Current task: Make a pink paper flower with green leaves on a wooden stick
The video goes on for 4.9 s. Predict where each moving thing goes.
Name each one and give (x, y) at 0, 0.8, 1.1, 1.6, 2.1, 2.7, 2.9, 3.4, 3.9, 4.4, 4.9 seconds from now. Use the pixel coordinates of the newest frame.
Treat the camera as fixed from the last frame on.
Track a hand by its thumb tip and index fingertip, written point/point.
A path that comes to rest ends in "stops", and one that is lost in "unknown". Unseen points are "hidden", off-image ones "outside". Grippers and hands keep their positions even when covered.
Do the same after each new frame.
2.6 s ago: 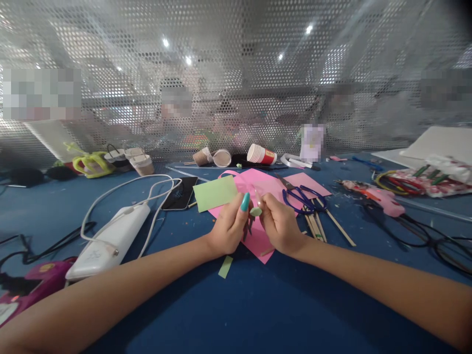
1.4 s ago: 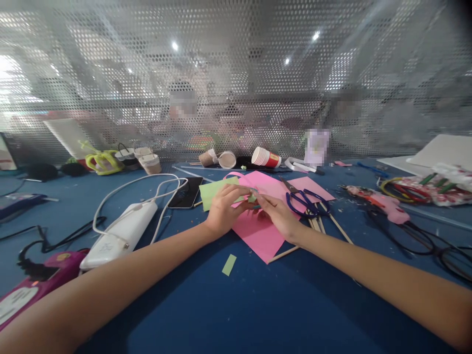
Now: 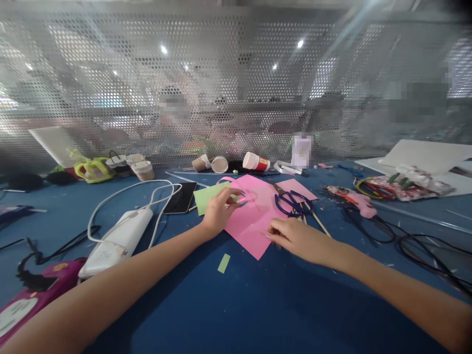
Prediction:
small green paper star: (235, 198) (247, 204) (246, 203) (244, 204) (243, 206) (244, 207) (244, 205) (244, 202) (242, 193) (242, 196) (243, 198)
thin wooden stick: (278, 246) (275, 224) (275, 224) (276, 225) (275, 226) (275, 225) (275, 225) (276, 225) (276, 226) (275, 226) (271, 222)
left hand: (241, 202)/(242, 194) (251, 210)/(246, 201) (250, 209)/(245, 201) (250, 207)/(251, 197) (251, 209)/(252, 197) (253, 211)/(250, 203) (252, 211)/(250, 198) (249, 206)/(248, 198) (236, 193)/(242, 191) (231, 188)/(242, 191) (242, 198)/(244, 193)
right hand: (269, 234)/(275, 242) (269, 219)/(269, 223) (269, 223)/(270, 225) (269, 221)/(271, 224) (268, 222)/(272, 225) (269, 222)/(272, 226) (269, 221)/(271, 226) (269, 221)/(271, 226) (269, 220)/(270, 227) (269, 220)/(270, 227) (265, 226)/(274, 228)

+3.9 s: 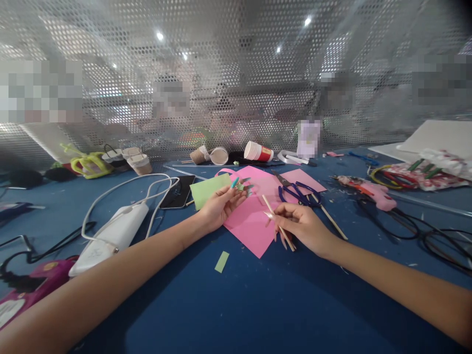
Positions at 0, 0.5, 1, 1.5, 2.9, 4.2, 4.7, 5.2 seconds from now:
small green paper star: (240, 186) (241, 189) (242, 191) (242, 192) (243, 194) (250, 204) stops
thin wooden stick: (277, 222) (277, 222) (272, 218) (274, 223) (279, 235) stops
pink hot glue gun: (375, 193) (375, 193) (375, 193) (375, 193) hidden (297, 184) stops
left hand: (234, 186)/(240, 183) (228, 181)/(241, 184) (240, 191)/(243, 186) (239, 190)/(242, 187) (243, 195)/(242, 189) (251, 211)/(250, 202) stops

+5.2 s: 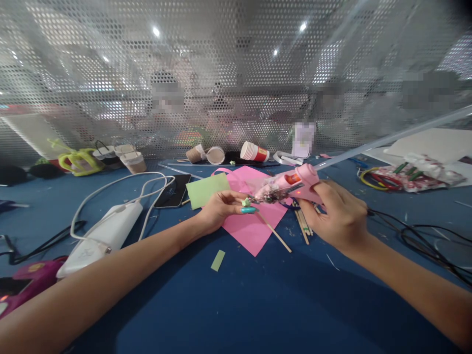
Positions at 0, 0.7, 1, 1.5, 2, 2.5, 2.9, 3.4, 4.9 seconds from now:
thin wooden stick: (275, 233) (275, 233) (275, 233) (275, 233) (275, 233) (271, 217) (285, 211) (274, 215) (275, 219)
pink hot glue gun: (292, 184) (301, 175) (305, 172) (343, 153) (353, 183) (361, 188) stops
left hand: (249, 210)/(247, 199) (246, 202)/(243, 182) (246, 202)/(239, 175) (247, 202)/(238, 173) (246, 202)/(241, 175) (246, 200)/(242, 175) (247, 205)/(246, 183) (249, 208)/(249, 187) (251, 210)/(252, 189)
right hand: (305, 194)/(302, 189) (302, 188)/(315, 181) (301, 187)/(317, 175) (338, 162)/(345, 169) (341, 166)/(349, 169) (272, 226)/(274, 230) (280, 205)/(282, 218) (278, 214)/(281, 226) (274, 217)/(275, 229)

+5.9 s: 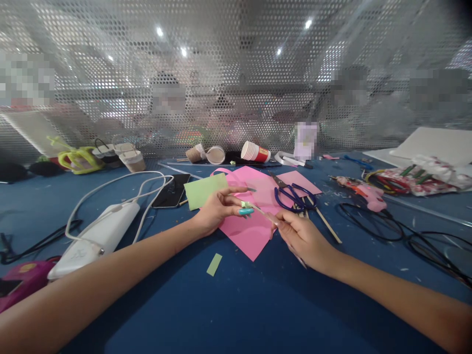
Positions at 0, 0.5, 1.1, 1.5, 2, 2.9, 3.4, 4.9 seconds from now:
small green paper star: (244, 205) (246, 204) (245, 206) (245, 205) (245, 205) (245, 206) (250, 203) (259, 189)
left hand: (248, 211)/(249, 190) (249, 212)/(249, 190) (249, 213)/(251, 191) (249, 212)/(250, 191) (248, 212)/(250, 192) (249, 213)/(250, 192) (237, 193)/(247, 189) (237, 190)/(249, 186)

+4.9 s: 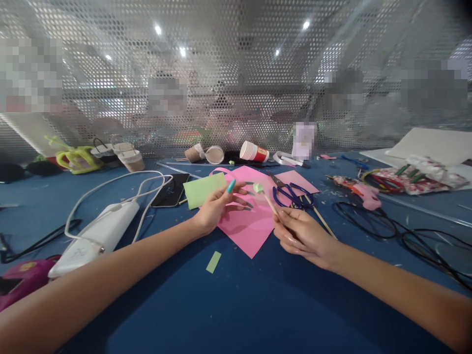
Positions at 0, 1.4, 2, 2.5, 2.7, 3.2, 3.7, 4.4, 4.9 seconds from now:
small green paper star: (257, 188) (232, 195) (234, 195) (235, 195) (235, 196) (235, 196) (235, 196) hidden hidden
thin wooden stick: (275, 212) (246, 214) stops
left hand: (236, 189)/(247, 185) (245, 202)/(237, 181) (239, 199)/(243, 189) (238, 198)/(244, 190) (237, 198)/(243, 190) (239, 201)/(245, 190) (239, 201)/(244, 189) (237, 191)/(250, 179) (235, 196)/(248, 186)
right hand: (273, 209)/(276, 224) (245, 220)/(247, 228) (245, 220)/(249, 228) (245, 219)/(248, 226) (246, 217)/(249, 225) (244, 217)/(247, 227) stops

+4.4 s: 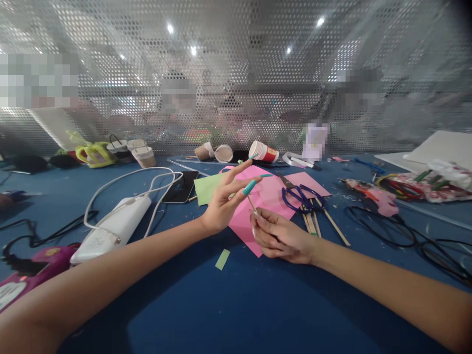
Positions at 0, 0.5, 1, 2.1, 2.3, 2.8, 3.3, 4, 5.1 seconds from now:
small green paper star: hidden hidden hidden (251, 187) (265, 180) (272, 177) (266, 178) (248, 183) (247, 185)
thin wooden stick: (254, 209) (254, 212) (255, 212) (257, 208) (265, 202) (268, 200) (267, 202) (257, 212) (256, 212)
left hand: (249, 190)/(262, 178) (247, 194)/(260, 185) (250, 197)/(260, 183) (238, 192)/(239, 164) (234, 179)/(230, 187) (239, 181)/(229, 182) (250, 189)/(248, 198) (259, 200)/(256, 206) (256, 201)/(249, 180)
right hand: (254, 216)/(256, 225) (253, 218)/(256, 228) (256, 215)/(256, 227) (259, 212)/(257, 224) (263, 205)/(262, 216) (266, 201)/(259, 210) (264, 204)/(259, 212) (249, 217)/(249, 222) (251, 216)/(251, 230)

